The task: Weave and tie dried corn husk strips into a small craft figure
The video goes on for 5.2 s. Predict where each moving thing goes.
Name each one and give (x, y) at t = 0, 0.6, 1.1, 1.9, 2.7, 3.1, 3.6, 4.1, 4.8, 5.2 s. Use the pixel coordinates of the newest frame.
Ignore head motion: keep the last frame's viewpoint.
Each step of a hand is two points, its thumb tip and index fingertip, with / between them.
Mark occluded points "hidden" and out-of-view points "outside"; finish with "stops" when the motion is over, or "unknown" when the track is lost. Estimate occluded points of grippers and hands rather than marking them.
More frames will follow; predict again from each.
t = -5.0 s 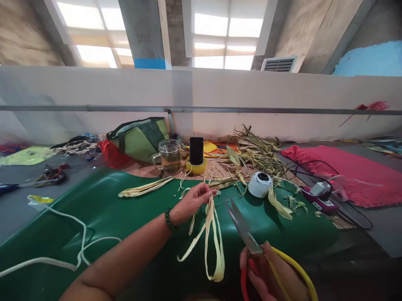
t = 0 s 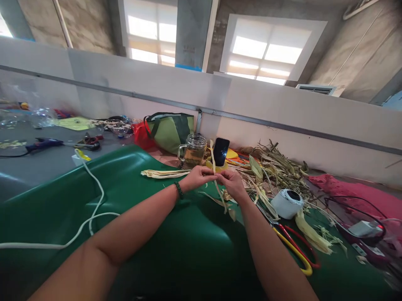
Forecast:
pale corn husk strips: (215, 178) (203, 173) (211, 177) (215, 187) (212, 186) (211, 186) (212, 189) (214, 190) (213, 189) (212, 185)
left hand: (217, 176)/(216, 180) (206, 164)/(205, 166) (211, 174)/(210, 171) (218, 187)/(214, 182) (215, 185)/(214, 182) (212, 185)/(214, 185) (218, 188)/(215, 188) (220, 184)/(211, 187) (220, 181)/(208, 183) (219, 179)/(210, 180)
right hand: (215, 174)/(219, 180) (218, 195)/(221, 196) (221, 183)/(222, 186) (224, 170)/(228, 171) (220, 176)/(223, 172) (212, 180)/(217, 174) (215, 180)/(221, 173) (216, 174)/(218, 178) (213, 173)/(219, 180) (215, 178)/(215, 179)

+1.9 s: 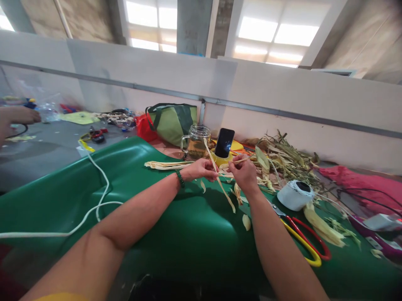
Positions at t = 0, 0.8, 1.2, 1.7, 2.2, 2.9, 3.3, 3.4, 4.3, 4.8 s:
pale corn husk strips: (218, 176) (215, 175) (214, 175) (215, 178) (217, 179) (216, 178) (214, 174) (214, 173) (214, 173) (211, 169)
left hand: (221, 178)/(218, 173) (219, 176)/(217, 174) (216, 176)/(217, 176) (222, 179)/(219, 179) (224, 175)/(215, 178) (224, 171)/(211, 174) (223, 169)/(213, 171) (223, 169)/(214, 171) (220, 170)/(211, 173) (217, 162)/(209, 163)
right hand: (228, 161)/(233, 162) (224, 166)/(227, 163) (216, 171)/(221, 165) (219, 171)/(225, 164) (219, 165)/(222, 169) (216, 164)/(222, 171) (218, 168)/(219, 170) (219, 169)/(219, 170) (218, 168)/(216, 169) (258, 164)/(255, 165)

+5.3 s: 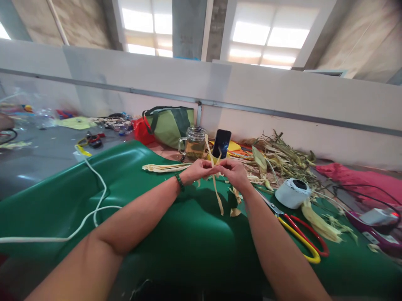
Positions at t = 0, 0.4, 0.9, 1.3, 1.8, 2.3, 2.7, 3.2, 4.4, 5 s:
left hand: (222, 172)/(211, 174) (218, 169)/(217, 167) (220, 171)/(215, 170) (221, 173)/(216, 170) (220, 175)/(218, 174) (219, 171)/(215, 175) (219, 170)/(216, 175) (219, 169)/(217, 172) (223, 170)/(217, 171) (219, 169)/(217, 167)
right hand: (214, 167)/(217, 169) (229, 159)/(232, 161) (223, 164)/(226, 166) (227, 167)/(229, 168) (222, 167)/(227, 169) (214, 171)/(218, 168) (220, 169)/(221, 166) (217, 168)/(220, 165) (217, 163)/(218, 169) (228, 161)/(225, 167)

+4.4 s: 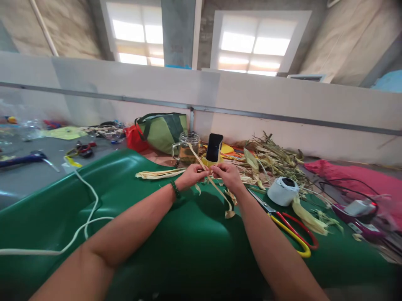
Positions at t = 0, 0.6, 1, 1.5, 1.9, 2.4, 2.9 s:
left hand: (215, 174)/(210, 174) (212, 172)/(210, 170) (214, 176)/(211, 174) (209, 176)/(209, 175) (204, 179)/(205, 177) (202, 175)/(204, 173) (213, 175)/(207, 175)
right hand: (210, 167)/(211, 172) (221, 164)/(219, 170) (213, 171)/(213, 175) (221, 163)/(220, 170) (216, 178)/(217, 182) (216, 183)/(216, 185) (216, 174)/(219, 178)

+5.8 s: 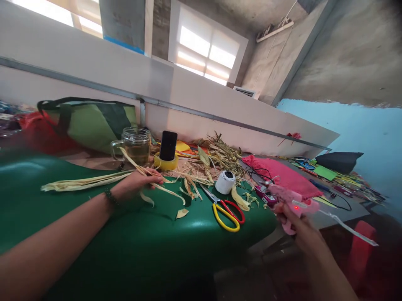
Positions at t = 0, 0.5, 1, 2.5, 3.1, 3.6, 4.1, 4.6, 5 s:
pale corn husk strips: (150, 181) (155, 183) (158, 185) (167, 195) stops
pink hot glue gun: (294, 205) (259, 194) (255, 192) (220, 202) (219, 202) (223, 203) (219, 204) stops
left hand: (167, 179)/(163, 181) (168, 179)/(161, 181) (170, 183)/(164, 185) (181, 192)/(174, 194) stops
right hand: (282, 205)/(279, 210) (247, 200)/(254, 212) (243, 198)/(249, 209) (209, 210)/(210, 206) (209, 211)/(209, 206) (211, 212)/(211, 207) (212, 212)/(210, 209) (208, 210)/(214, 215) (209, 208)/(218, 218)

